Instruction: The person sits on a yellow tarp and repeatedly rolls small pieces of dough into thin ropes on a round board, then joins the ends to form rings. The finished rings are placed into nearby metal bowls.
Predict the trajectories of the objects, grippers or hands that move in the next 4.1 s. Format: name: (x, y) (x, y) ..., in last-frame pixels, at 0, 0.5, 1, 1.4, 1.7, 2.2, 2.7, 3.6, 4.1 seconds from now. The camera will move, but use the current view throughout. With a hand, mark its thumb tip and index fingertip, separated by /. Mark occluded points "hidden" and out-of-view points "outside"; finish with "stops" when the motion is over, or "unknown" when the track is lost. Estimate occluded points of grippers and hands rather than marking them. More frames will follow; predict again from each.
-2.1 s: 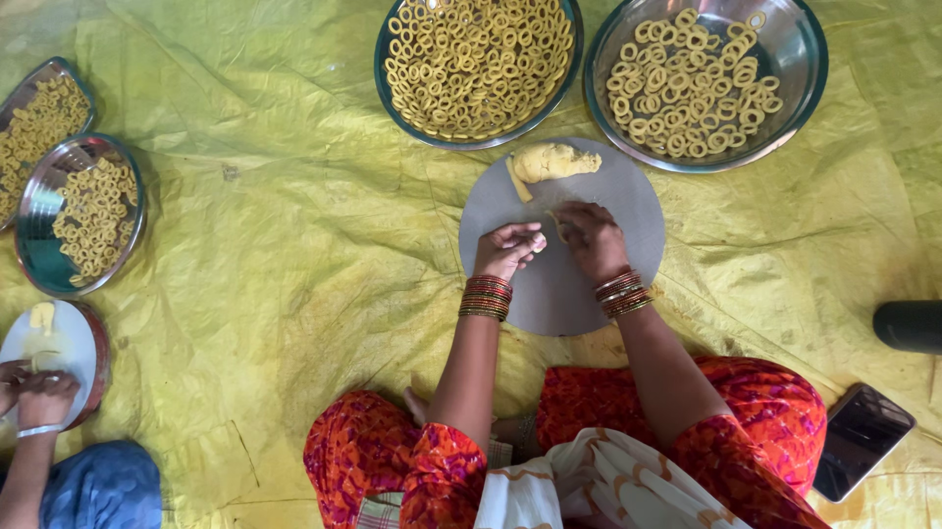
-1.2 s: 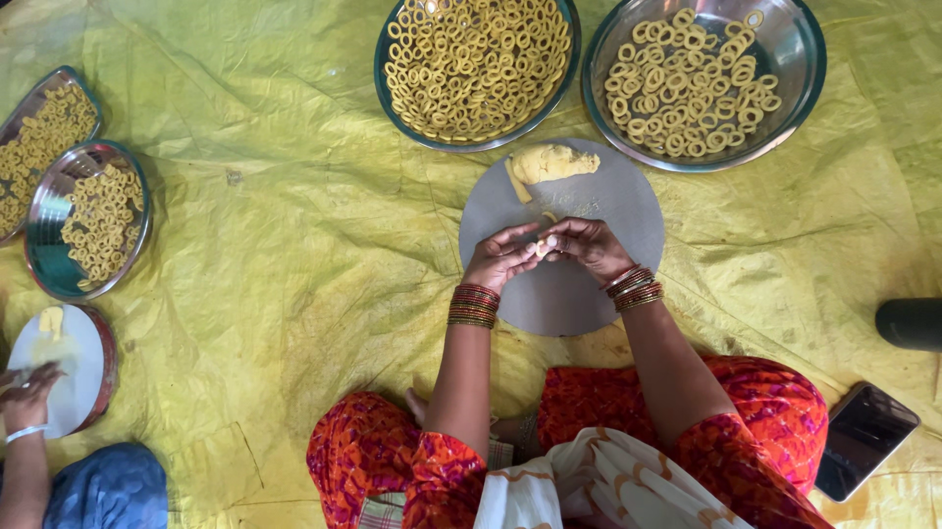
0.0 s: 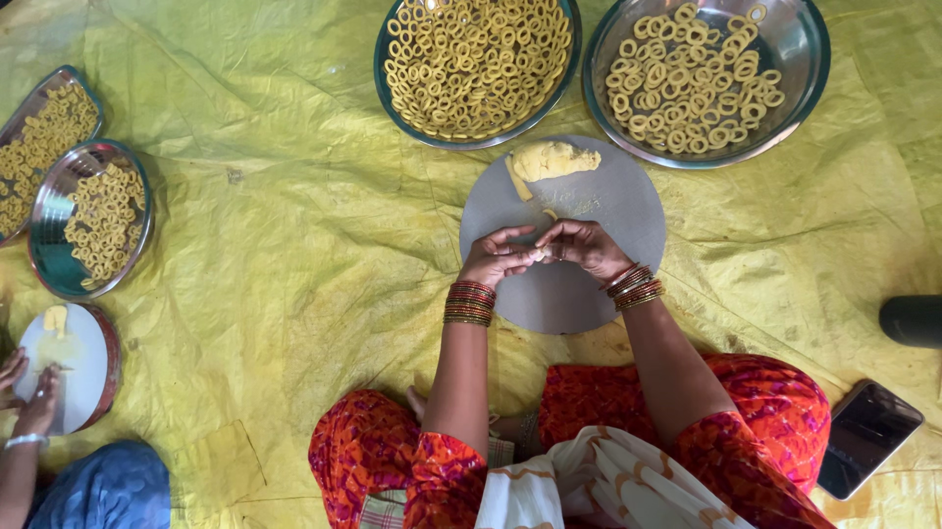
small yellow dough ring: (542, 254) (534, 244) (539, 244) (541, 247) (542, 248) (538, 241) (560, 212) hidden hidden
thin yellow dough strand: (551, 213) (551, 213) (551, 213) (551, 213) (551, 213) (551, 213) (554, 220) (560, 232) (545, 227)
left hand: (532, 253)/(532, 230) (522, 242)/(526, 230) (528, 241)/(528, 228) (528, 242)/(527, 230) (531, 248)/(528, 230) (525, 240)/(524, 227) (525, 238)/(512, 215) (549, 225)/(542, 219) (537, 242)/(535, 226)
right hand: (551, 251)/(542, 242) (551, 249)/(537, 230) (549, 250)/(541, 234) (550, 247)/(543, 234) (549, 249)/(540, 237) (549, 248)/(540, 237) (593, 206)/(582, 190) (575, 226)/(574, 201) (568, 228)/(561, 217)

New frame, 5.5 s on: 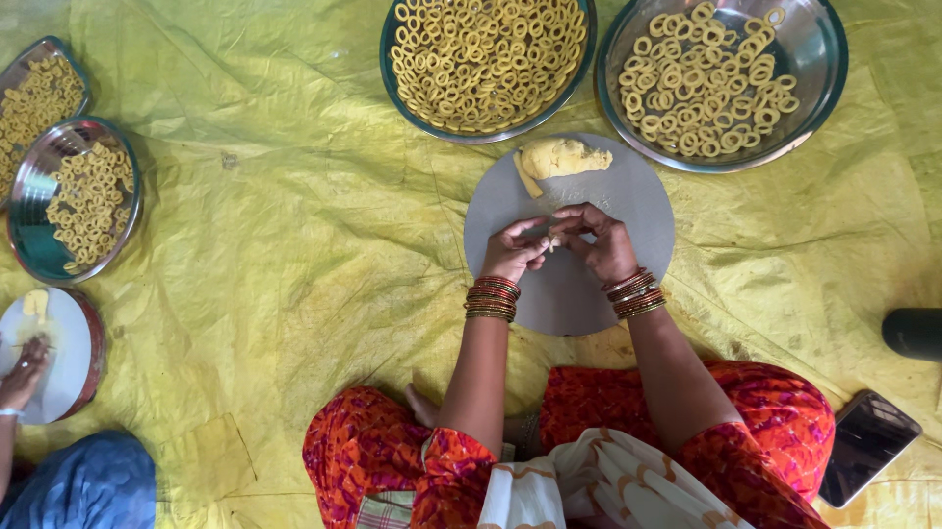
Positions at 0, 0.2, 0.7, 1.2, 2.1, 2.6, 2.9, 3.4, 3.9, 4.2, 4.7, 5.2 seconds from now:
elongated piece of yellow dough: (528, 178) (528, 178) (528, 178) (528, 178) (528, 178) (534, 182) (551, 210) (574, 231) (565, 279) (594, 203) (584, 277) (578, 309)
left hand: (546, 240)/(545, 220) (548, 240)/(545, 221) (549, 238)/(549, 222) (545, 236)/(551, 223) (553, 305)/(497, 242) (567, 298)/(510, 237) (564, 291)/(511, 237) (559, 341)/(510, 248) (541, 310)/(496, 245) (548, 340)/(505, 242) (559, 330)/(519, 246) (572, 305)/(566, 296)
right hand: (561, 239)/(559, 213) (563, 234)/(562, 212) (579, 229)/(572, 212) (569, 227)/(555, 231) (575, 234)/(573, 212) (543, 204)/(552, 186) (570, 220)/(576, 205) (545, 271)/(591, 218) (530, 307)/(562, 261) (567, 177)/(631, 138) (596, 295)/(597, 270) (573, 312)/(570, 297)

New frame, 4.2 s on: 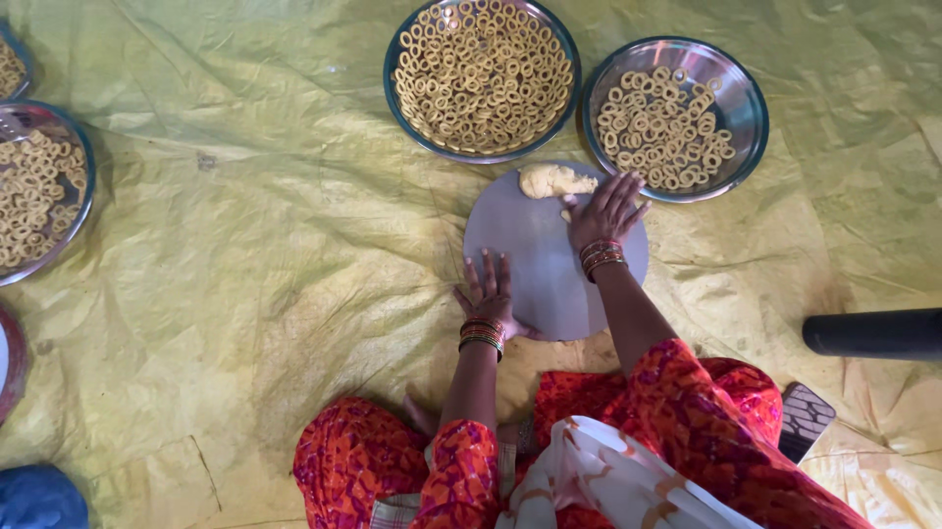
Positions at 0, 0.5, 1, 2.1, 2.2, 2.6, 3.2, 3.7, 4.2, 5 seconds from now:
elongated piece of yellow dough: (586, 222) (575, 283) (572, 310) (579, 283) (586, 283) (589, 261) (595, 226) (571, 288) (586, 279) (586, 243)
left hand: (541, 341)/(501, 252) (546, 334)/(512, 257) (563, 310)/(555, 302) (519, 313)/(496, 249) (509, 307)/(493, 252) (500, 271)/(495, 247) (511, 309)/(498, 247) (497, 275)/(496, 245) stops
right hand: (562, 199)/(616, 173) (583, 301)/(585, 279) (571, 313)/(569, 299) (594, 214)/(621, 177) (563, 269)/(594, 229) (572, 219)/(626, 188) (577, 215)/(628, 185) (572, 281)/(557, 277) (540, 282)/(574, 233) (558, 227)/(605, 193)

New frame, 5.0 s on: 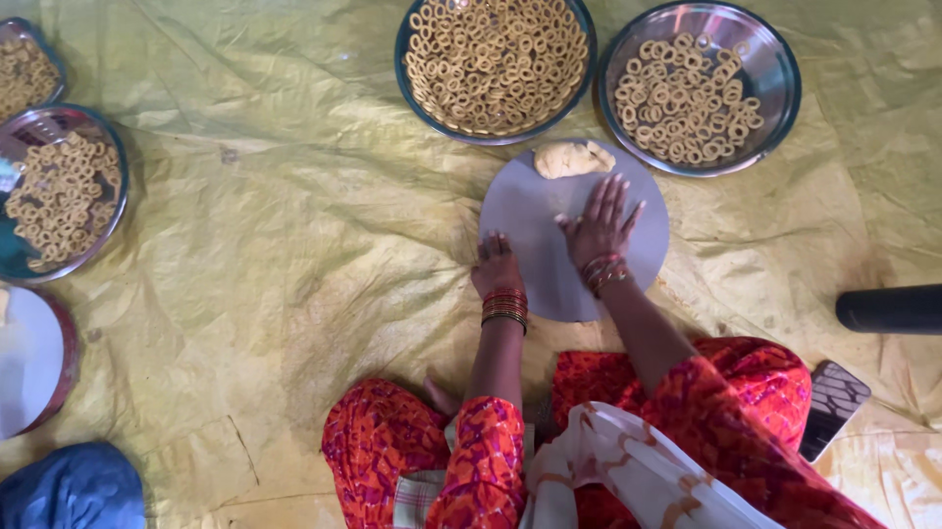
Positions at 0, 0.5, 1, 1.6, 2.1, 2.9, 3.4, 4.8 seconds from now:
elongated piece of yellow dough: (589, 231) (596, 231) (599, 227) (596, 257) (592, 257) (595, 229) (591, 238) (601, 256)
right hand: (560, 216)/(608, 179) (561, 222)/(609, 182) (566, 247)/(612, 205) (540, 293)/(569, 244) (531, 286)/(564, 239) (562, 228)/(607, 190) (559, 253)/(602, 212) (540, 239)/(570, 198)

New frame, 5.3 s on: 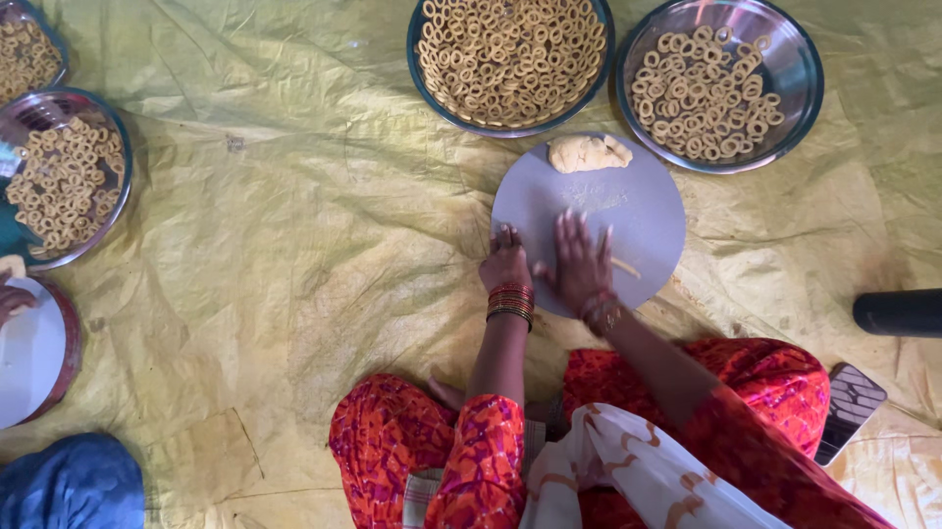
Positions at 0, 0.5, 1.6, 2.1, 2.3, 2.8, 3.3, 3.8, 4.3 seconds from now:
elongated piece of yellow dough: (603, 256) (599, 286) (609, 243) (616, 226) (604, 255) (611, 242) (607, 230) (599, 252) (592, 259)
left hand: (530, 276)/(510, 230) (506, 249)/(508, 225) (508, 251)/(509, 228) (508, 256)/(507, 227) (506, 255)/(507, 227) (504, 253)/(505, 227) (507, 255)/(509, 228) (519, 302)/(517, 283) (482, 301)/(494, 280)
right hand: (537, 265)/(563, 215) (533, 327)/(551, 269) (551, 281)/(594, 234) (567, 237)/(614, 200) (556, 303)/(597, 258) (560, 271)/(606, 228) (556, 225)/(601, 188) (527, 252)/(556, 200) (514, 270)/(539, 221)

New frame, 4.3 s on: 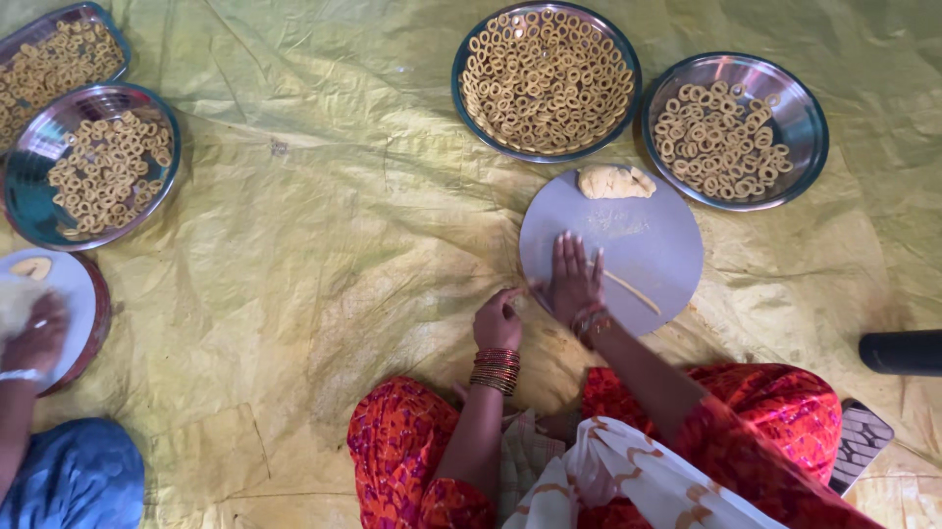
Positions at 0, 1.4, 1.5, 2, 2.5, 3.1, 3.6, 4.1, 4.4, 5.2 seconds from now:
elongated piece of yellow dough: (611, 276) (612, 258) (610, 267) (617, 252) (619, 250) (603, 282) (609, 281) (618, 264) (601, 285) (581, 255)
left hand: (505, 308)/(517, 289) (521, 296)/(518, 287) (523, 296)/(519, 287) (523, 296)/(520, 286) (524, 298)/(520, 289) (545, 304)/(533, 267) (537, 279)/(526, 263) (550, 281)/(535, 259) (544, 272)/(535, 249) (530, 267)/(516, 233)
right hand: (536, 283)/(563, 238) (549, 251)/(580, 211) (543, 276)/(572, 233) (555, 247)/(595, 212) (568, 241)/(608, 205) (573, 320)/(609, 277) (569, 319)/(602, 275) (567, 278)/(599, 231) (604, 316)/(622, 277) (600, 293)/(609, 259)

